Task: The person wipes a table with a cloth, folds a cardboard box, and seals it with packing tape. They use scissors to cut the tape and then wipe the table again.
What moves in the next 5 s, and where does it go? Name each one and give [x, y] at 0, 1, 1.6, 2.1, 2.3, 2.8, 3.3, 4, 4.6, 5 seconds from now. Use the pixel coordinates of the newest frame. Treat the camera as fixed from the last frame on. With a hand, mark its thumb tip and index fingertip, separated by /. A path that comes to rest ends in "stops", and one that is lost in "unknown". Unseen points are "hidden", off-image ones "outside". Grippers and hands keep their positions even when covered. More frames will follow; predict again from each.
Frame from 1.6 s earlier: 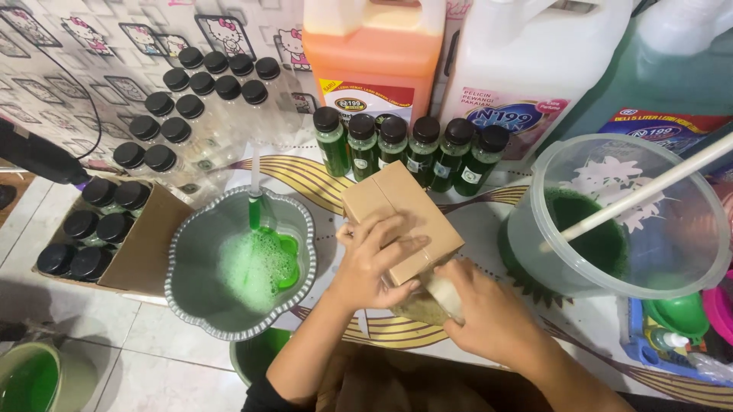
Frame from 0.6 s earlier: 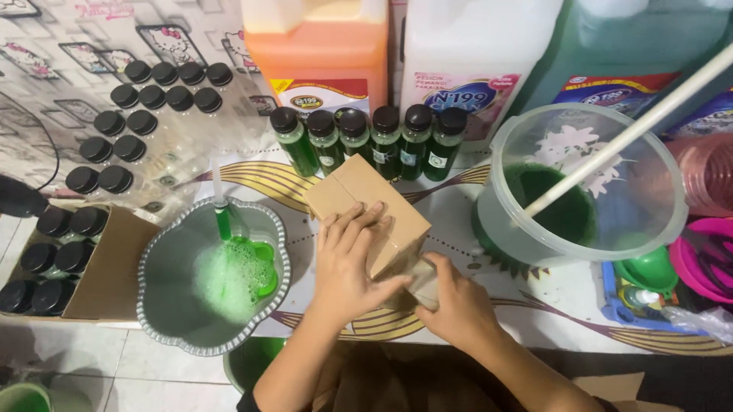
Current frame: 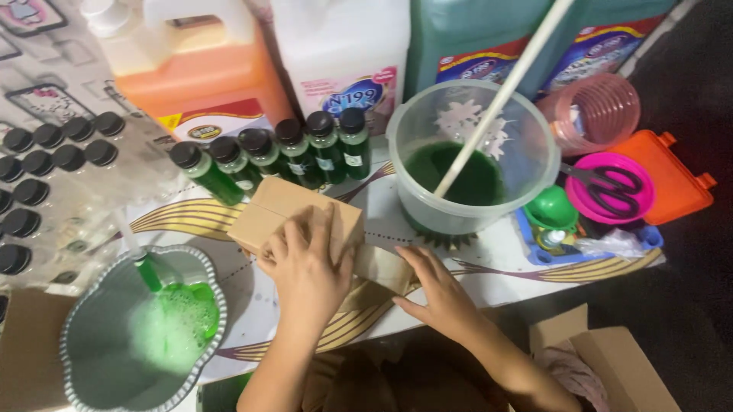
small brown cardboard box: [293, 229] [338, 247] [338, 247] [338, 247] [338, 247] [338, 247] [338, 247] [305, 257] stops
roll of packing tape: [384, 270] [401, 248] stops
black-handled scissors: [600, 183] [584, 170] [586, 169] [622, 177] [606, 203] [503, 257] [475, 299] [429, 304] [433, 340] [393, 304]
left hand: [347, 254]/[329, 211] [518, 314]/[529, 291] [575, 224]/[553, 186] [580, 229]/[563, 184] [581, 235]/[578, 195] [503, 275]/[498, 271] [336, 242]/[316, 203] [334, 259]/[360, 230] [356, 257]/[358, 213] [359, 263]/[368, 236]
right hand: [399, 298]/[396, 249] [573, 182]/[581, 161] [571, 177]/[577, 166] [615, 193]/[625, 176] [599, 235]/[606, 213] [476, 304]/[481, 265] [448, 310]/[455, 268] [449, 344]/[417, 293] [481, 380]/[421, 363] [408, 315]/[375, 316]

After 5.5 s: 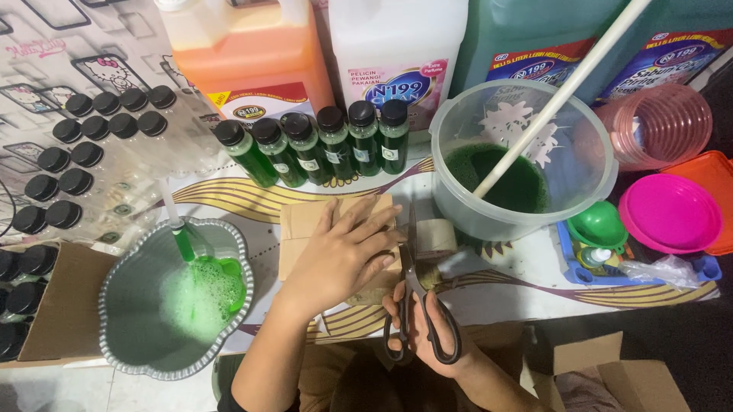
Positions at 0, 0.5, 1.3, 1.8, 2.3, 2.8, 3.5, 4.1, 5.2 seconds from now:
roll of packing tape: [434, 238] [434, 238] [434, 238] [434, 238] [434, 238] [434, 238] [424, 244] [502, 301] [707, 210]
black-handled scissors: [415, 288] [414, 292] [522, 278] [502, 276] [502, 276] [502, 276] [502, 276] hidden [521, 264]
left hand: [391, 261]/[397, 240] [391, 260]/[395, 243] [397, 268]/[400, 233] [401, 255]/[378, 237] [286, 238]/[266, 211] [281, 262]/[253, 208] [253, 239]/[214, 201] [497, 332]/[500, 284] [608, 309]/[627, 285]
right hand: [433, 293]/[397, 301] [426, 295]/[401, 305] [533, 310]/[528, 285] [451, 277]/[456, 223] [375, 261]/[391, 217] [384, 237]/[414, 176] [435, 280]/[420, 221] [528, 315]/[525, 246] [669, 229]/[678, 225]

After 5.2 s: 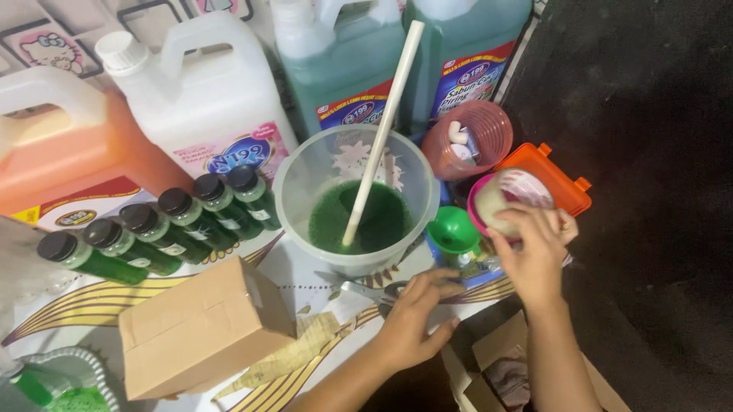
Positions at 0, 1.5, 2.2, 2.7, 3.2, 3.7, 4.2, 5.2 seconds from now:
black-handled scissors: [381, 296] [377, 295] [425, 320] [493, 219] [488, 189] [518, 194] stops
dusty pink cloth: [507, 379] [507, 379] [507, 379] [507, 379] [507, 379] [507, 379] [507, 379] [533, 378]
left hand: [455, 319]/[462, 292] [365, 311]/[371, 300] [388, 363]/[373, 322] [503, 322]/[499, 259] [513, 250]/[501, 198] [523, 280]/[527, 225] [539, 385]/[538, 381] [530, 402]/[536, 369]
right hand: [489, 227]/[495, 222] [386, 314]/[381, 290] [426, 347]/[426, 323] [505, 250]/[501, 225] [502, 203]/[489, 179] [522, 249]/[523, 214] [535, 376]/[541, 373] [527, 395]/[529, 384]

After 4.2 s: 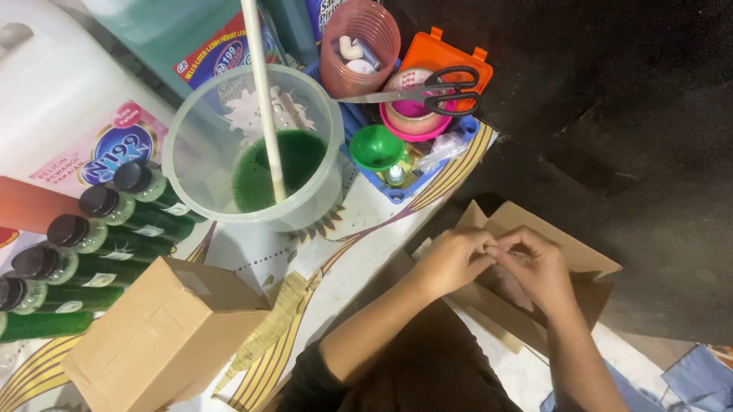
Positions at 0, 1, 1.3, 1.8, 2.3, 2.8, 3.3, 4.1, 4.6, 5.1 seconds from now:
dusty pink cloth: [513, 284] [502, 255] [517, 267] [492, 229] [386, 294] [277, 352] [201, 373] outside [138, 365] [158, 391]
left hand: [492, 258]/[490, 255] [500, 277]/[499, 248] [504, 261]/[492, 263] [482, 231]/[493, 235] [254, 286]/[313, 257] outside outside outside [227, 386]/[160, 357] [184, 375]/[48, 388]
right hand: [487, 253]/[491, 247] [500, 273]/[499, 263] [522, 263]/[527, 253] [532, 275]/[513, 217] [415, 306]/[393, 279] [346, 282]/[342, 249] [323, 211]/[289, 210] [160, 394]/[67, 279] [111, 285]/[56, 191] [203, 372]/[150, 277]

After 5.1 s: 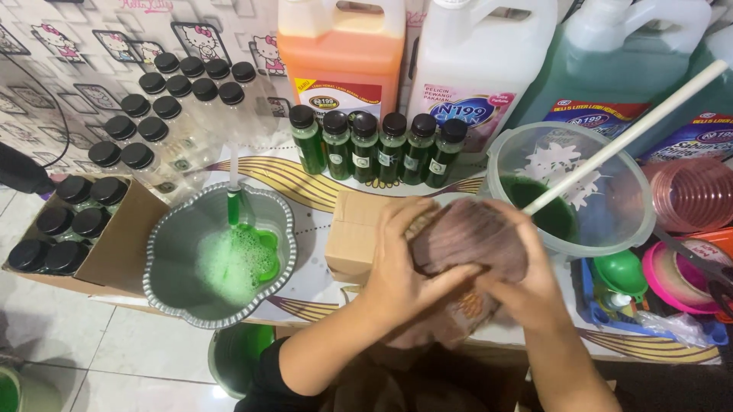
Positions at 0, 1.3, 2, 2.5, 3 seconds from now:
small brown cardboard box: [357, 235] [357, 235] [394, 274] [391, 260] [388, 249]
dusty pink cloth: [460, 263] [467, 286] [502, 239] [520, 230] [431, 205]
left hand: [476, 270]/[428, 204] [376, 291]/[313, 229] [342, 245]/[351, 250] [346, 221]/[342, 185] [359, 219]/[363, 182]
right hand: [451, 276]/[480, 197] [507, 227]/[536, 188] [539, 216]/[559, 182] [542, 247]/[558, 214] [422, 227]/[456, 193]

